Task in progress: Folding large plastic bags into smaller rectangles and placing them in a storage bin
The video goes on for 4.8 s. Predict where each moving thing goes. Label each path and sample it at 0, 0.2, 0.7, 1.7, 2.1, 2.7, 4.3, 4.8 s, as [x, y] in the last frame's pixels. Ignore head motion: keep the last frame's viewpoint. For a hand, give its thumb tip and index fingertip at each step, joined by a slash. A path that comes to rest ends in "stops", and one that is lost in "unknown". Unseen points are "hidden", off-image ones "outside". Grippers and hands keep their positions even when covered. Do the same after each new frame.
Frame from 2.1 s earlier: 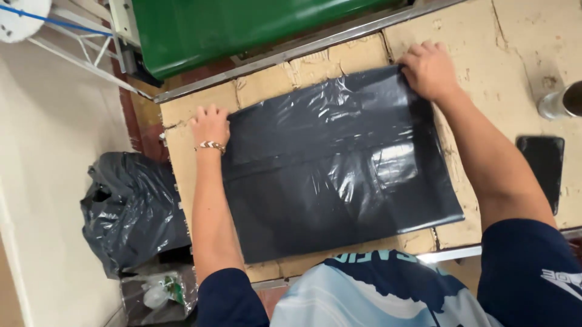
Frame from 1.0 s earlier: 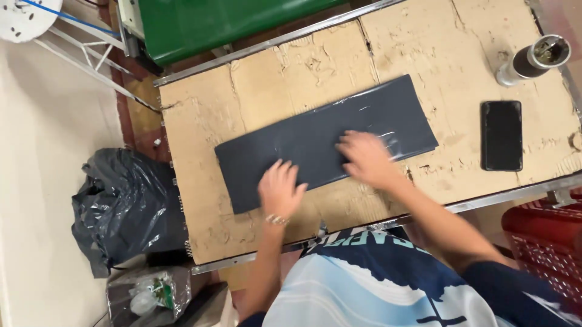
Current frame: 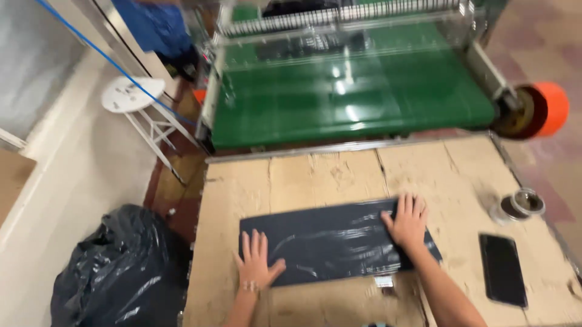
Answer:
black plastic bag: [335, 243] [335, 242] [347, 261] [353, 253] [348, 260] [353, 271] hidden hidden
left hand: [288, 263]/[268, 235] [287, 282]/[284, 279] [312, 237]/[319, 261] [349, 282]/[340, 254] [358, 296]/[344, 261] [313, 265]/[301, 255] outside [334, 313]/[336, 308]
right hand: [377, 214]/[394, 195] [325, 281]/[320, 248] [359, 283]/[350, 277] [362, 291]/[365, 278] [363, 239]/[383, 217] [378, 257]/[391, 251] outside [394, 233]/[405, 212]

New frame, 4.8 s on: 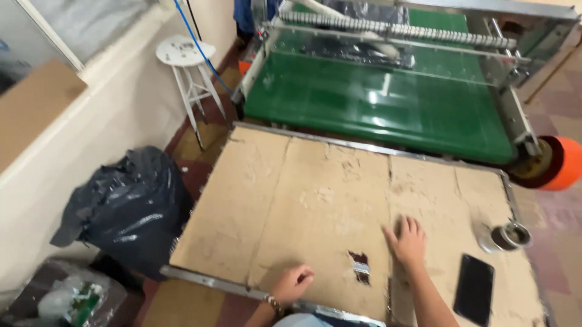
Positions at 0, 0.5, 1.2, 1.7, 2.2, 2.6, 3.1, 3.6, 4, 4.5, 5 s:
black plastic bag: [356, 38] [356, 38] [356, 38] [356, 38] [356, 38] [356, 99] [351, 173] [342, 195] [339, 196] [357, 193] [353, 191]
left hand: [312, 278]/[314, 275] [293, 215]/[295, 214] [299, 209]/[288, 217] [315, 169]/[314, 175] [318, 135]/[328, 142] [327, 144]/[327, 148] [290, 275]/[296, 293] [267, 238]/[251, 227] [250, 241]/[234, 230] [234, 237]/[227, 237] [234, 237]/[228, 237]
right hand: [386, 229]/[402, 214] [385, 233]/[402, 220] [385, 230]/[402, 219] [384, 230]/[400, 217] [385, 232]/[401, 217] [400, 220]/[405, 215] [405, 252]/[414, 248] [404, 231]/[399, 233] [376, 239]/[381, 215] [414, 288]/[409, 282] [389, 277]/[405, 280]

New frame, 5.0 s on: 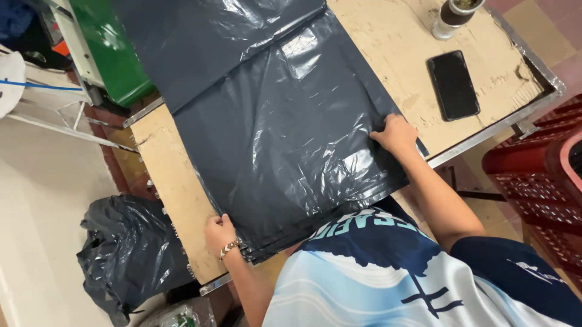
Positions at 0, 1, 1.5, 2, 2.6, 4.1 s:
black plastic bag: [273, 104] [244, 118] [241, 163] [250, 93] [216, 66] [233, 68]
left hand: [225, 216]/[221, 219] [241, 205]/[236, 213] [180, 257]/[170, 241] [134, 154]/[123, 144] [213, 185]/[208, 190] [233, 104]/[216, 88]
right hand: [370, 136]/[385, 127] [371, 129]/[386, 123] [486, 134]/[472, 120] outside [364, 90]/[374, 89] [276, 58]/[270, 32]

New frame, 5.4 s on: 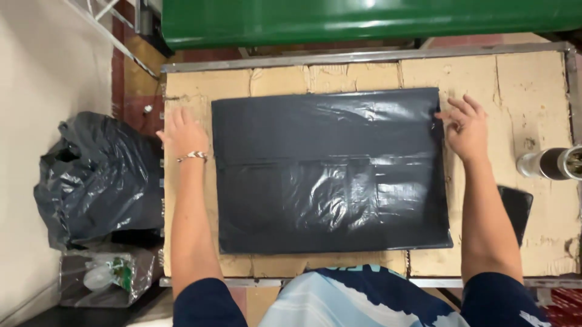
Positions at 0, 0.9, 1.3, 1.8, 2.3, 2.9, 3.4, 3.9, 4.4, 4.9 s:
black plastic bag: [330, 171] [344, 161] [348, 190] [345, 189] [352, 183] [345, 186] [349, 212] [380, 192] [383, 201] [381, 195]
left hand: [205, 123]/[193, 108] [213, 107]/[212, 103] [218, 223]/[229, 217] [290, 228]/[293, 208] [345, 186]/[343, 163] [272, 230]/[260, 199] [319, 222]/[319, 222] [321, 184]/[319, 181] [352, 206]/[350, 182] [364, 224]/[359, 189]
right hand: [445, 123]/[431, 115] [448, 84]/[453, 80] [452, 205]/[447, 201] [390, 225]/[388, 206] [337, 174]/[348, 147] [385, 186]/[405, 161] [309, 261]/[306, 242] [367, 240]/[366, 236] [375, 242]/[378, 233] [371, 226]/[401, 196]

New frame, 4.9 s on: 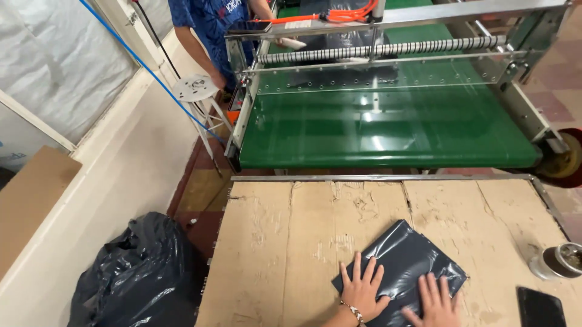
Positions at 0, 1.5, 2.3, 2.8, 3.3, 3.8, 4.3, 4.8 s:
black plastic bag: [402, 272] outside hidden hidden hidden hidden hidden hidden
left hand: [390, 298]/[382, 266] [386, 305]/[386, 299] outside outside outside outside [326, 287]/[330, 287] [325, 203]/[327, 208]
right hand: [399, 310]/[421, 275] outside unknown

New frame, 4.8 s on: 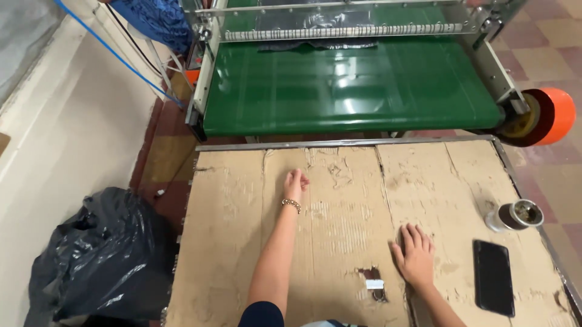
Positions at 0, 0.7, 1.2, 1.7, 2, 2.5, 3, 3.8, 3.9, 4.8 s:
black plastic bag: [316, 27] [322, 93] [318, 141] [312, 213] [319, 172] [318, 170] [322, 208] [323, 210] [322, 208] [328, 205]
left hand: [298, 168]/[300, 172] [289, 143]/[297, 141] [291, 234]/[284, 218] [250, 255]/[226, 221] [258, 163]/[239, 144] [231, 248]/[225, 252] [254, 293]/[240, 280] [283, 208]/[271, 188] [294, 199]/[286, 178] [290, 167]/[293, 166]
right hand: [392, 244]/[403, 225] [393, 241]/[402, 222] [408, 221]/[439, 200] [446, 282]/[447, 281] [402, 183]/[411, 178] [410, 238]/[425, 220] [394, 292]/[402, 267] [361, 207]/[368, 185] [351, 193]/[361, 171] [381, 143]/[387, 140]

